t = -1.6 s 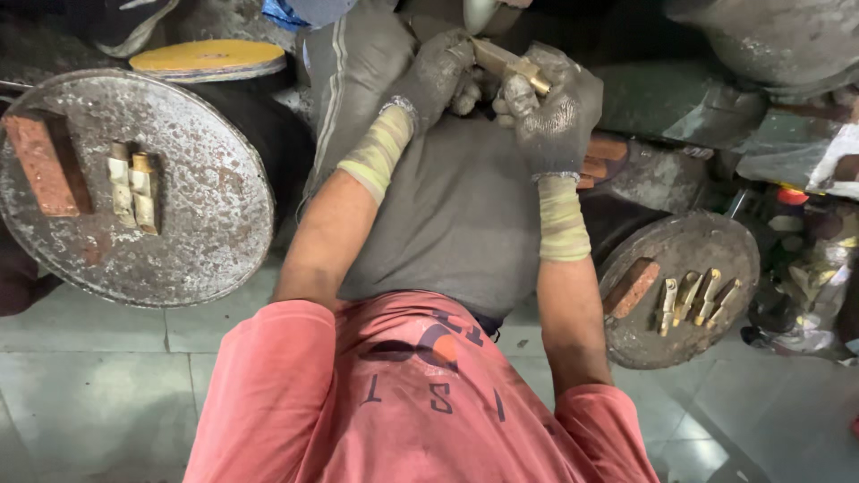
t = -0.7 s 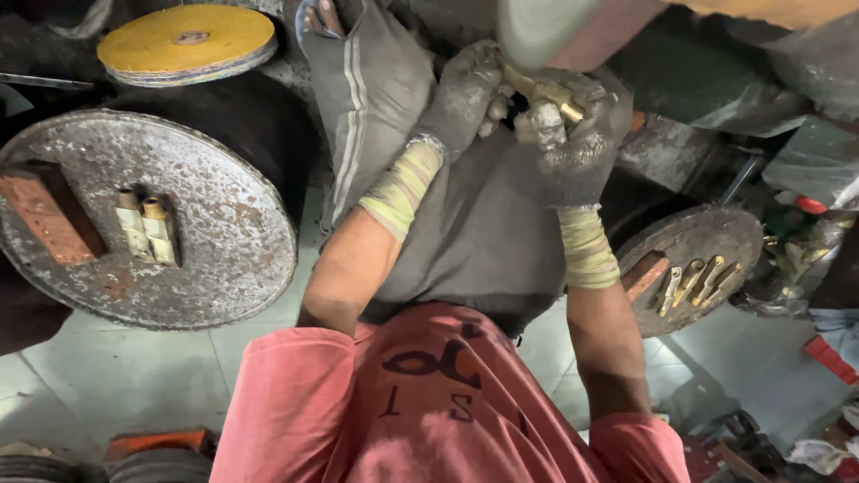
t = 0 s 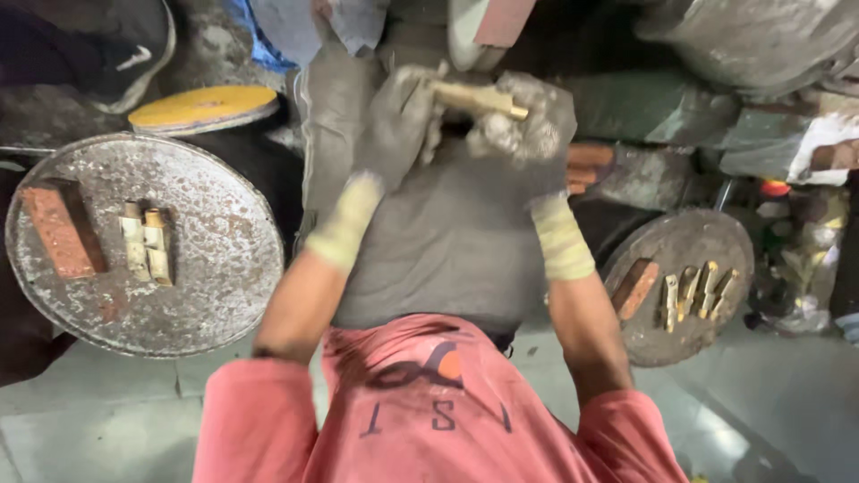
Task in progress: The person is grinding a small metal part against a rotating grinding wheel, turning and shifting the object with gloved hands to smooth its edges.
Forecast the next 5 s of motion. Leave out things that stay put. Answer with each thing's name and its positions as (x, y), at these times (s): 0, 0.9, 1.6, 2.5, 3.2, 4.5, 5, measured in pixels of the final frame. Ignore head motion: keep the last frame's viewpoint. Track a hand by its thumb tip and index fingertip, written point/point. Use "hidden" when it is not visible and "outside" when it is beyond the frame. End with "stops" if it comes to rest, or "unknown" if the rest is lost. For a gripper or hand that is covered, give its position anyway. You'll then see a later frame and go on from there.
brass handle piece: (476, 98) (436, 81) (441, 83) (447, 152) (480, 83) (479, 86) (454, 92)
left hand: (426, 92)/(439, 85) (407, 84)/(411, 81) (414, 78)/(417, 71) (374, 97)/(398, 84) (431, 49)/(426, 26) (429, 52)/(433, 31) (419, 71)/(426, 55)
right hand: (520, 99)/(513, 78) (440, 92)/(447, 71) (448, 85)/(457, 74) (499, 151)/(450, 127) (500, 93)/(500, 75) (532, 70)/(508, 85) (502, 80)/(462, 84)

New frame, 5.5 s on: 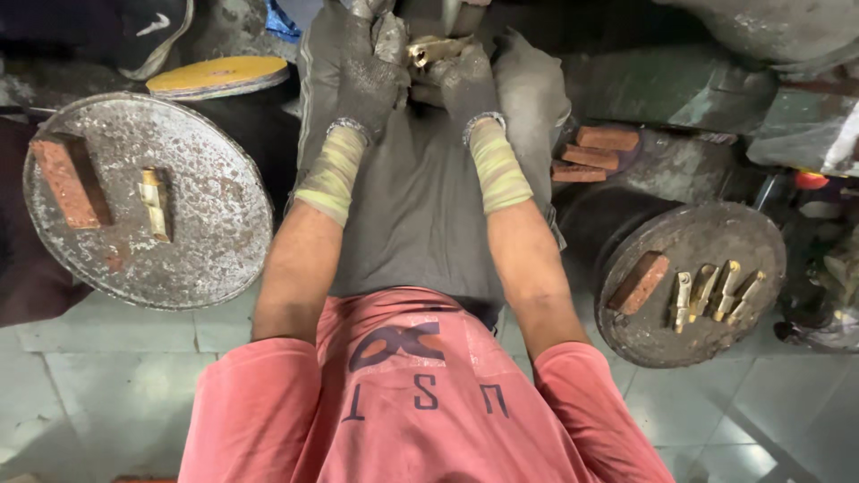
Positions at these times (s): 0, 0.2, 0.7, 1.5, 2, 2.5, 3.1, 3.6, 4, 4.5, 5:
brass handle piece: (439, 48) (439, 50) (444, 54) (448, 56) (487, 154) (483, 56) (492, 51) (489, 57) (473, 52) (438, 41) (430, 46)
left hand: (400, 30)/outside (401, 24)/outside (404, 32)/outside (409, 26)/outside (429, 112)/(445, 40) (429, 19)/outside (436, 22)/outside (431, 19)/outside (402, 20)/outside (394, 21)/outside (394, 20)/(391, 2)
right hand: (452, 52)/(435, 41) (434, 69)/(422, 52) (441, 72)/(433, 55) (466, 49)/(448, 55) (488, 175)/(512, 127) (495, 61)/(497, 47) (526, 38)/(512, 45) (536, 45)/(481, 60) (505, 67)/(496, 42) (453, 37)/(431, 35) (434, 59)/(429, 50)

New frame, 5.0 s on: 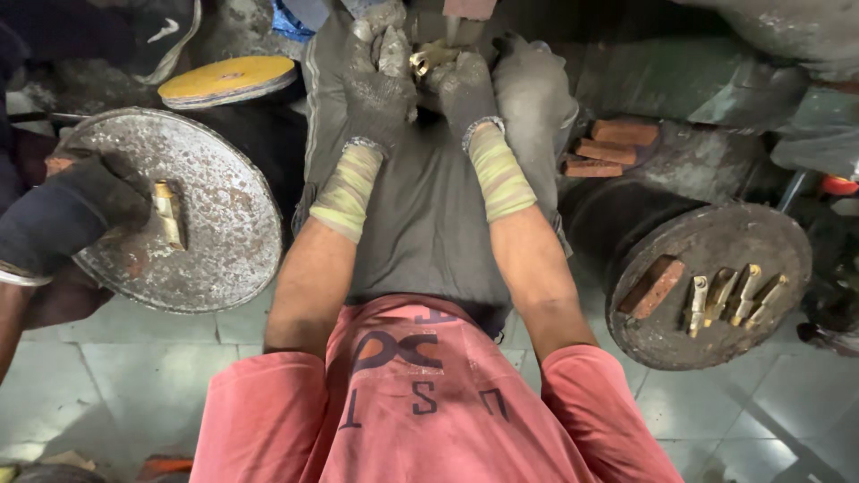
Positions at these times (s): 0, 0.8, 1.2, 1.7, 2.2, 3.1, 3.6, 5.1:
brass handle piece: (435, 56) (451, 60) (460, 107) (498, 183) (454, 145) (492, 52) (489, 51) (473, 60)
reddish polishing compound bar: (652, 286) (652, 286) (652, 286) (652, 286) (668, 246) (472, 107) (525, 111) (658, 286)
left hand: (397, 37)/(394, 17) (411, 31)/(410, 15) (405, 103)/(394, 45) (451, 181)/(459, 135) (407, 112)/(419, 104) (444, 20)/outside (450, 15)/outside (431, 23)/outside
right hand: (441, 67)/(435, 57) (440, 75)/(441, 57) (513, 91)/(487, 80) (564, 196)/(543, 153) (650, 233)/(708, 245) (489, 72)/(466, 72) (526, 86)/(507, 78) (538, 47)/(509, 45)

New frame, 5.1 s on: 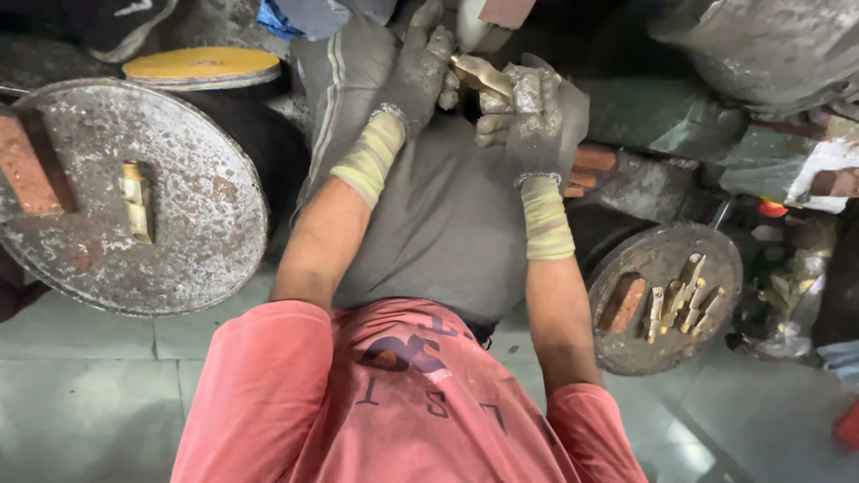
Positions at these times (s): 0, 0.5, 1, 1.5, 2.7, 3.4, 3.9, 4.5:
brass handle piece: (483, 75) (480, 87) (487, 93) (508, 114) (445, 68) (435, 66) (450, 79) (470, 64)
left hand: (445, 36)/(438, 5) (439, 46)/(439, 19) (436, 33)/(441, 8) (445, 108)/(459, 80) (420, 33)/(429, 48) (412, 29)/(425, 45) (417, 40)/(429, 47) (428, 19)/(440, 25)
right hand: (552, 69)/(519, 66) (537, 76)/(502, 77) (522, 115)/(528, 87) (529, 136)/(526, 113) (460, 84)/(477, 66) (456, 66)/(470, 47) (493, 105)/(505, 73) (501, 77)/(506, 59)

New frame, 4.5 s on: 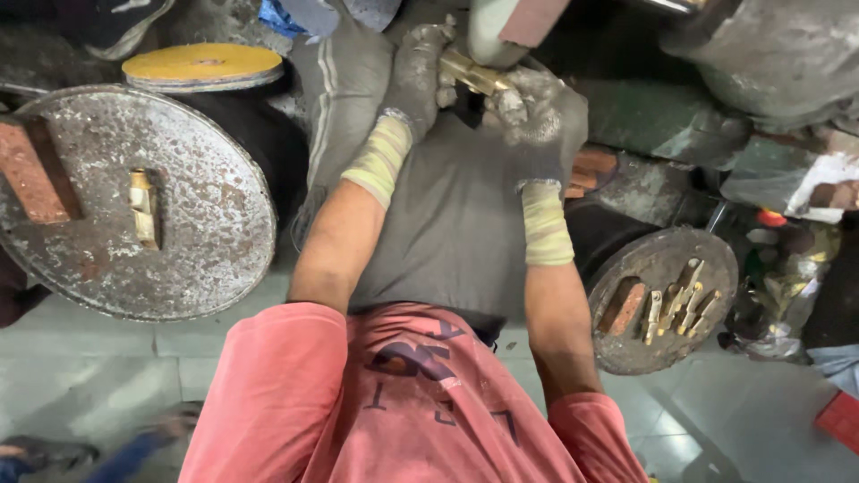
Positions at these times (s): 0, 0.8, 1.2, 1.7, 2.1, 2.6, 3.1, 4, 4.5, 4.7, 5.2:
brass handle piece: (475, 74) (479, 73) (493, 118) (464, 68) (465, 61) (316, 138) (175, 213) stops
brass handle piece: (652, 317) (652, 317) (652, 317) (652, 317) (652, 317) (652, 317) (652, 317) (652, 317) (642, 291) (650, 223) (520, 203)
left hand: (433, 27)/(445, 32) (450, 35)/(461, 46) (440, 89)/(451, 86) (430, 47)/(437, 58) (425, 34)/(438, 47) (279, 156)/(293, 149) (112, 255)/(98, 261) (279, 139)/(250, 106) (305, 144)/(295, 112) (491, 160)/(501, 140) (468, 154)/(482, 137)
right hand: (508, 95)/(514, 76) (530, 84)/(529, 63) (566, 105)/(535, 91) (499, 67)/(492, 61) (488, 66)/(496, 53) (599, 164)/(609, 148) (592, 219)/(596, 204) (614, 313)/(642, 306) (613, 305)/(635, 315) (624, 249)/(667, 236) (522, 206)/(549, 165)

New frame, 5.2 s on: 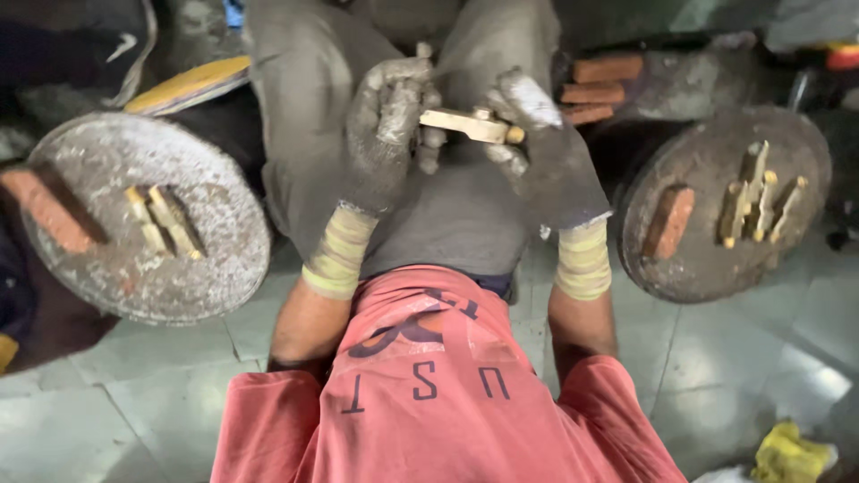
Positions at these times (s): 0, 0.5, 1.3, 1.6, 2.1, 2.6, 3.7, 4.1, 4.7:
brass handle piece: (471, 126) (432, 66) (463, 2) (458, 6) (431, 59) (537, 147) (469, 146) (468, 138) (481, 114)
reddish polishing compound bar: (670, 221) (666, 227) (446, 60) (449, 61) (654, 193) (652, 258) stops
left hand: (411, 88)/(428, 70) (370, 32)/(390, 23) outside outside (367, 15)/(384, 11) (467, 75)/(497, 61) (377, 45)/(414, 48) (373, 47)/(411, 35) (396, 71)/(432, 45)
right hand: (498, 140)/(514, 85) (650, 226)/(681, 219) (442, 55)/(446, 10) (450, 43)/(446, 17) (639, 179)/(689, 169) (525, 177)/(576, 123) (475, 160)/(497, 132) (476, 163)/(503, 128) (503, 136)/(532, 96)

